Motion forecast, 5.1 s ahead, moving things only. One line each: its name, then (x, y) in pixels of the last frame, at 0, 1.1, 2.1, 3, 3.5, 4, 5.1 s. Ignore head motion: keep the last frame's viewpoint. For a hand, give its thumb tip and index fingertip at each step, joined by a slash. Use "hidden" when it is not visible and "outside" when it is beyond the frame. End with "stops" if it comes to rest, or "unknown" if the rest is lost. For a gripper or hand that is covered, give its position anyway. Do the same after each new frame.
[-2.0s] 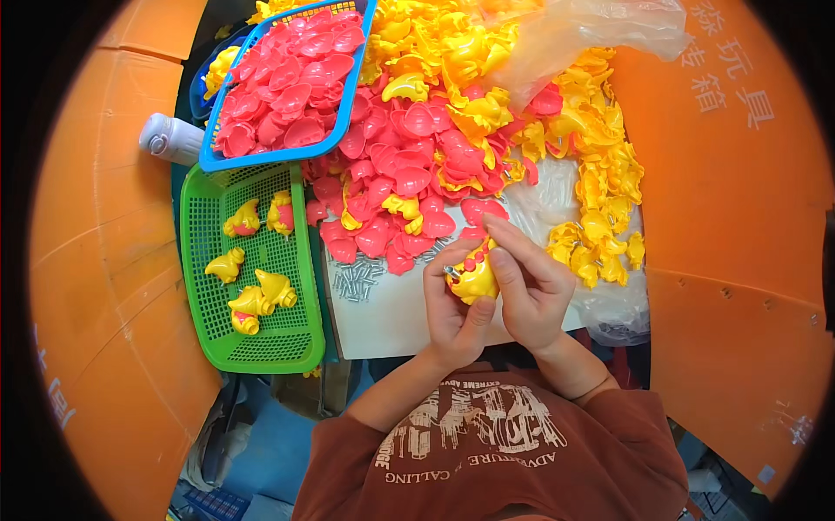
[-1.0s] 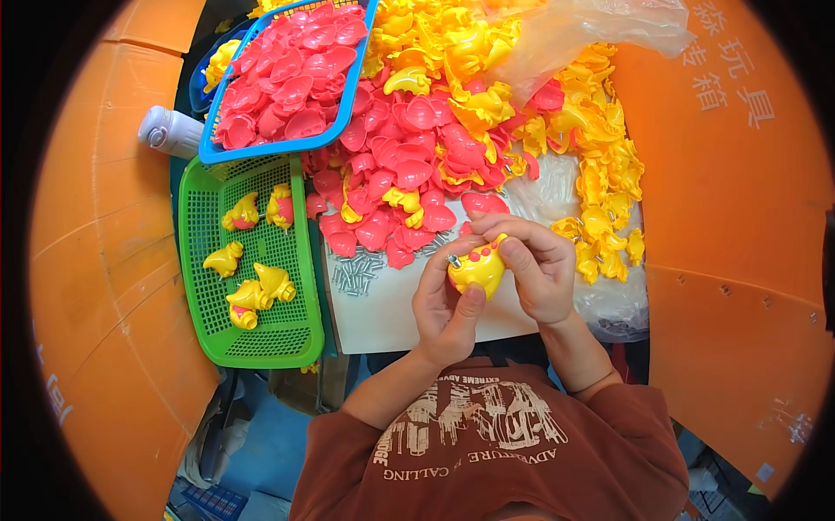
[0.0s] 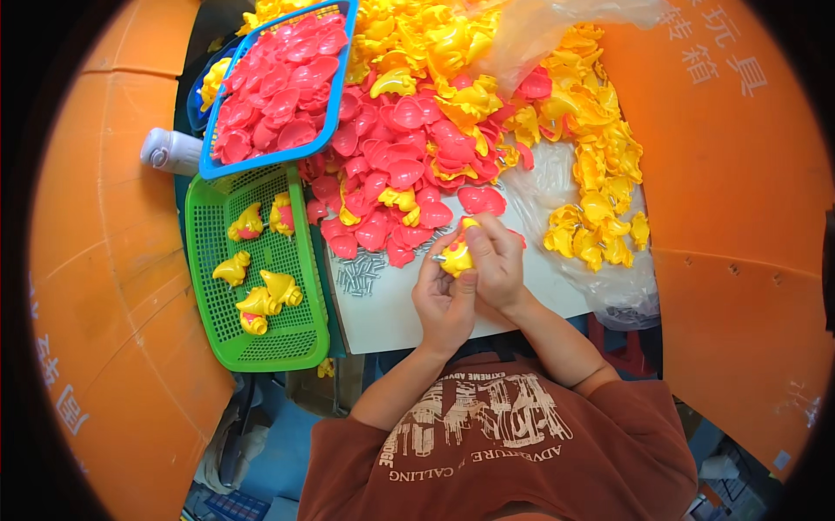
yellow and pink toy dinosaur body: (458, 254) (264, 250) stops
yellow plastic half shell: hidden hidden (454, 239) (456, 242) (228, 261) (178, 196) hidden
yellow plastic half shell: hidden hidden (542, 192) (542, 192) (542, 192) hidden (499, 176)
yellow half shell with metal pin: hidden (532, 221) (506, 235) stops
left hand: (473, 270)/(453, 235) (292, 259)/(271, 235) (447, 231)/(444, 225) (455, 228)/(459, 221) (228, 258)/(223, 237) (182, 189)/(178, 185) (456, 225)/(444, 168)
right hand: (465, 230)/(460, 236) (541, 217)/(532, 199) (533, 211)/(541, 201) (535, 201)/(541, 183) (569, 177)/(584, 156) (535, 170)/(538, 156) (515, 170)/(506, 151)

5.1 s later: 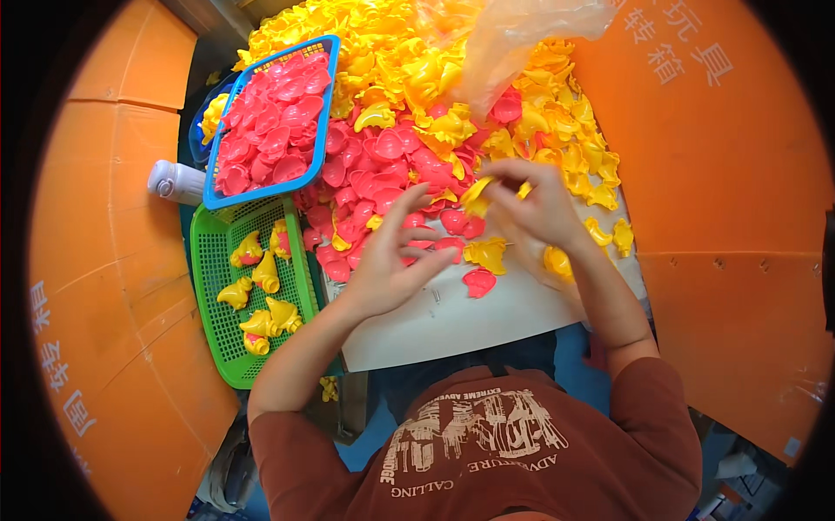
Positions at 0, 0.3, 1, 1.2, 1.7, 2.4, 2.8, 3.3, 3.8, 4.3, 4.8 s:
yellow plastic half shell: (476, 197) (263, 179) hidden hidden hidden hidden hidden hidden hidden hidden hidden
yellow plastic half shell: hidden hidden (486, 218) (430, 288) (424, 278) (422, 264) (421, 254) (335, 215) (343, 223) stops
yellow plastic half shell: hidden hidden hidden hidden hidden hidden hidden hidden (473, 219) (401, 236) (414, 262)
small metal pin: hidden hidden hidden hidden hidden (478, 209) (453, 263) (475, 245) (495, 229) (472, 231) (435, 252)
left hand: (438, 244)/(425, 193) (269, 191)/(268, 169) (409, 275)/(439, 261) (403, 264)/(431, 250) (427, 268)/(424, 260) (420, 260)/(401, 244) (417, 257)/(407, 247) (383, 237)/(353, 218) (433, 245)/(432, 227) (412, 245)/(403, 215) (400, 258)/(394, 245)
right hand: (492, 190)/(483, 173) (520, 187)/(518, 163) (503, 238)/(502, 225) (479, 272)/(473, 252) (491, 234)/(491, 220) (482, 217)/(476, 204) (450, 273)/(447, 262) (497, 186)/(498, 176) (504, 239)/(506, 231) (470, 239)/(472, 229) (443, 247)/(441, 232)

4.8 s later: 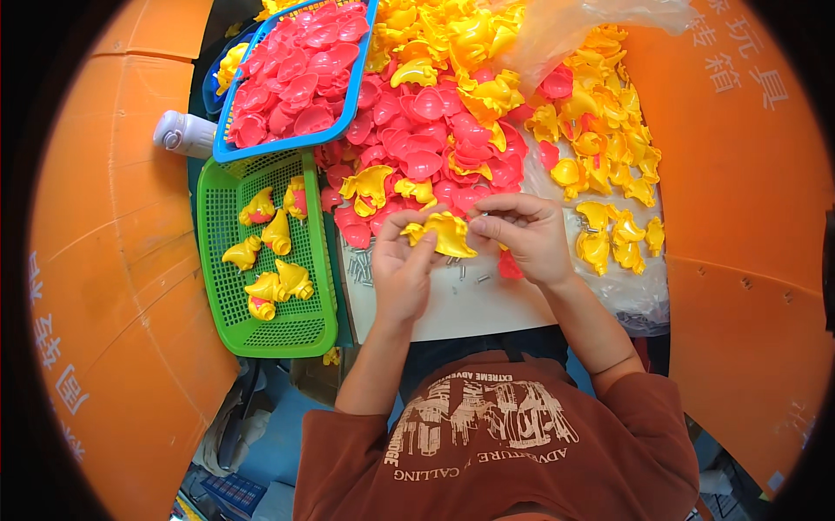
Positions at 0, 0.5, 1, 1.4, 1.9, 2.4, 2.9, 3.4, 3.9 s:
yellow plastic half shell: (444, 234) (456, 233) (456, 237) (467, 257) (423, 245) (411, 219) (448, 210) (458, 213) (462, 211)
small metal pin: (468, 227) hidden hidden hidden (398, 232) (411, 223) (425, 212) (433, 214) (439, 211)
pink plastic belly piece: hidden hidden hidden hidden hidden (426, 183) (453, 229) (453, 241) (459, 236)
left hand: (429, 228)/(423, 214) (451, 229)/(433, 236) (450, 231)/(433, 239) (466, 256)/(447, 243) (429, 244)/(429, 227) (386, 211)/(411, 193) (405, 211)/(446, 184) (412, 214)/(458, 188) (419, 215)/(465, 189)
right hand: (478, 222)/(476, 205) (477, 218)/(476, 204) (473, 223)/(475, 208) (474, 227)/(468, 211) (415, 199)/(415, 170) (440, 193)/(436, 163) (466, 246)/(461, 218) (465, 260)/(462, 232) (471, 255)/(467, 227)

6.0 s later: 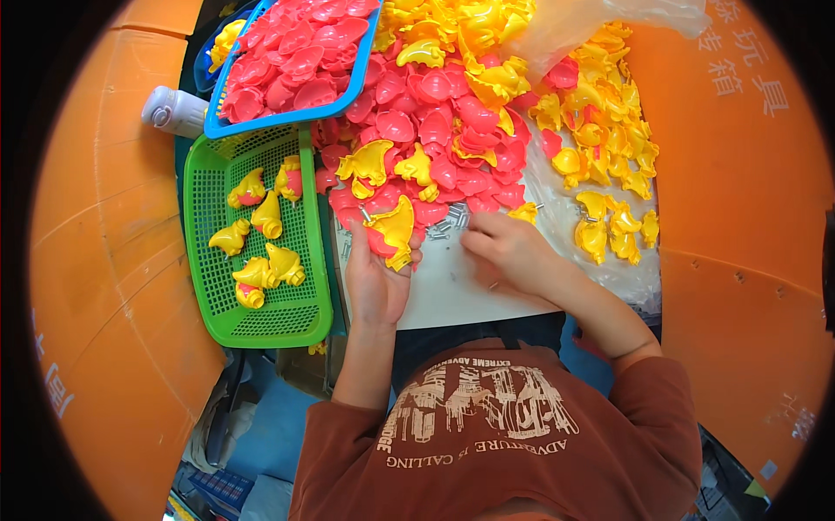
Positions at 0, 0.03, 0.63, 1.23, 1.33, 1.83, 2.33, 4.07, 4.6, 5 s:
yellow plastic half shell: (395, 229) (390, 230) (371, 231) (461, 226) (469, 223) (491, 220) (499, 232) (483, 240) (445, 227) (442, 214)
small metal pin: (365, 215) (360, 217) (340, 219) (434, 202) (444, 199) (462, 198) (475, 211) (469, 209) (419, 206) (417, 190)
pink plastic belly piece: (378, 242) (373, 243) (355, 247) (439, 238) (448, 236) (466, 236) (477, 248) (468, 247) (425, 234) (424, 219)
left hand: (351, 219)/(390, 204) (346, 221)/(385, 204) (328, 227)/(364, 209) (415, 205)/(452, 200) (423, 203)/(459, 198) (442, 201)/(485, 191) (450, 211)/(491, 206) (449, 210)/(481, 211) (399, 208)/(437, 200) (398, 190)/(433, 181)
right hand: (477, 266)/(476, 258) (485, 276)/(484, 269) (430, 280)/(424, 269) (510, 206)/(494, 194) (519, 205)/(503, 190) (521, 199)/(513, 182) (510, 192)/(510, 173) (495, 231)/(489, 212) (496, 168)/(496, 153) (507, 133)/(500, 140)

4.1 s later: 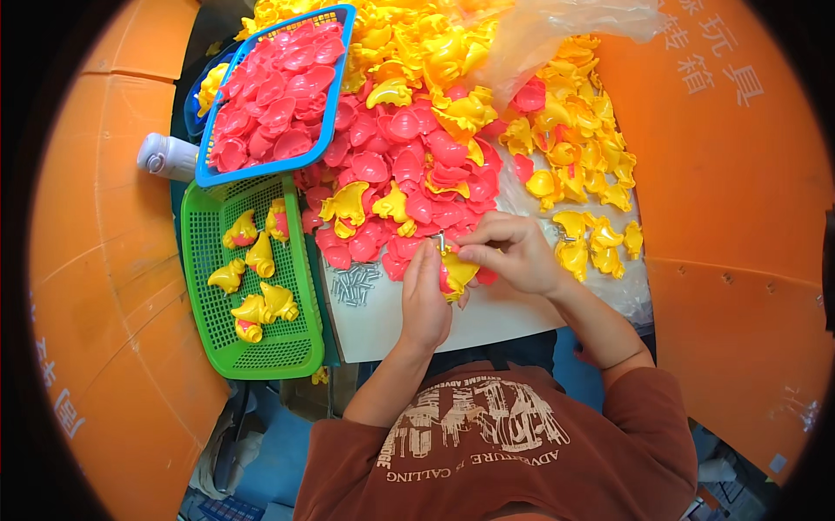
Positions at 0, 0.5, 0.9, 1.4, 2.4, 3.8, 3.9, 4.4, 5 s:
yellow plastic half shell: (458, 271) (423, 260) (420, 247) (435, 252) (446, 263) (466, 251) (466, 246) (470, 241) (448, 242)
small metal pin: (442, 242) (397, 242) (394, 227) (407, 228) (442, 231) (449, 252) (451, 250) (458, 254) (432, 235)
pink plastic belly piece: (444, 279) (404, 268) (403, 253) (431, 250) (451, 278) (443, 277) (444, 272) (442, 265) (441, 259)
yellow plastic half shell: (447, 185) (447, 185) (448, 190) (446, 239) (457, 265) (473, 266) (474, 261) (473, 256) (454, 246)
left hand: (423, 245)/(454, 243) (378, 246)/(413, 234) (375, 228)/(408, 217) (402, 221)/(440, 204) (417, 243)/(450, 222) (473, 286)/(462, 234) (475, 279)/(462, 230) (477, 267)/(459, 222) (464, 263)/(442, 223)
right hand: (468, 261)/(460, 244) (469, 197)/(469, 183) (472, 165)/(467, 172) (454, 284)/(443, 213) (470, 303)/(458, 248) (499, 244)/(478, 219) (499, 243)/(481, 224) (486, 228)/(472, 212) (465, 212)/(455, 228)

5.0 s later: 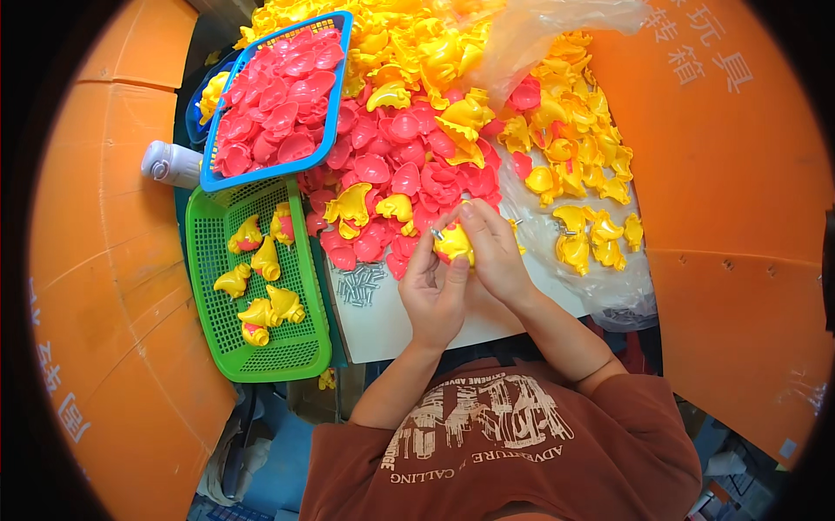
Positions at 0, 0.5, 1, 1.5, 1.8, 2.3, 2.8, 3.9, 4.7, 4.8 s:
yellow plastic half shell: (450, 240) (443, 265) (244, 282) (264, 283) stops
small metal pin: (434, 233) (427, 275) hidden hidden hidden hidden hidden hidden hidden hidden
pink plastic belly piece: (444, 257) (340, 278) (252, 297) (263, 289) stops
yellow plastic half shell: (457, 244) (447, 275) (238, 281) (272, 292) stops
yellow half shell with metal pin: hidden (506, 239) (496, 240) (440, 248) (407, 250) (446, 258) (432, 237) (460, 235) stops
pink plastic belly piece: hidden hidden (470, 259) (470, 259) (468, 259) (460, 256) (473, 236) (459, 248) (455, 254) (454, 256)
left hand: (466, 259)/(444, 221) (456, 285)/(431, 250) (256, 288)/(229, 279) (400, 231)/(440, 222) (401, 239)/(405, 229) (440, 238)/(442, 232) (450, 230)/(435, 220) (415, 222)/(449, 211) (421, 228)/(459, 211) (422, 228)/(460, 212)
right hand: (466, 209)/(456, 226) (456, 237)/(446, 256) (482, 250)/(501, 243) (477, 274)/(479, 252) (476, 271)/(477, 257) (471, 277)/(468, 270) (476, 243)/(477, 234) (475, 261)/(472, 251) (470, 269)/(470, 259) (470, 272)/(471, 262)

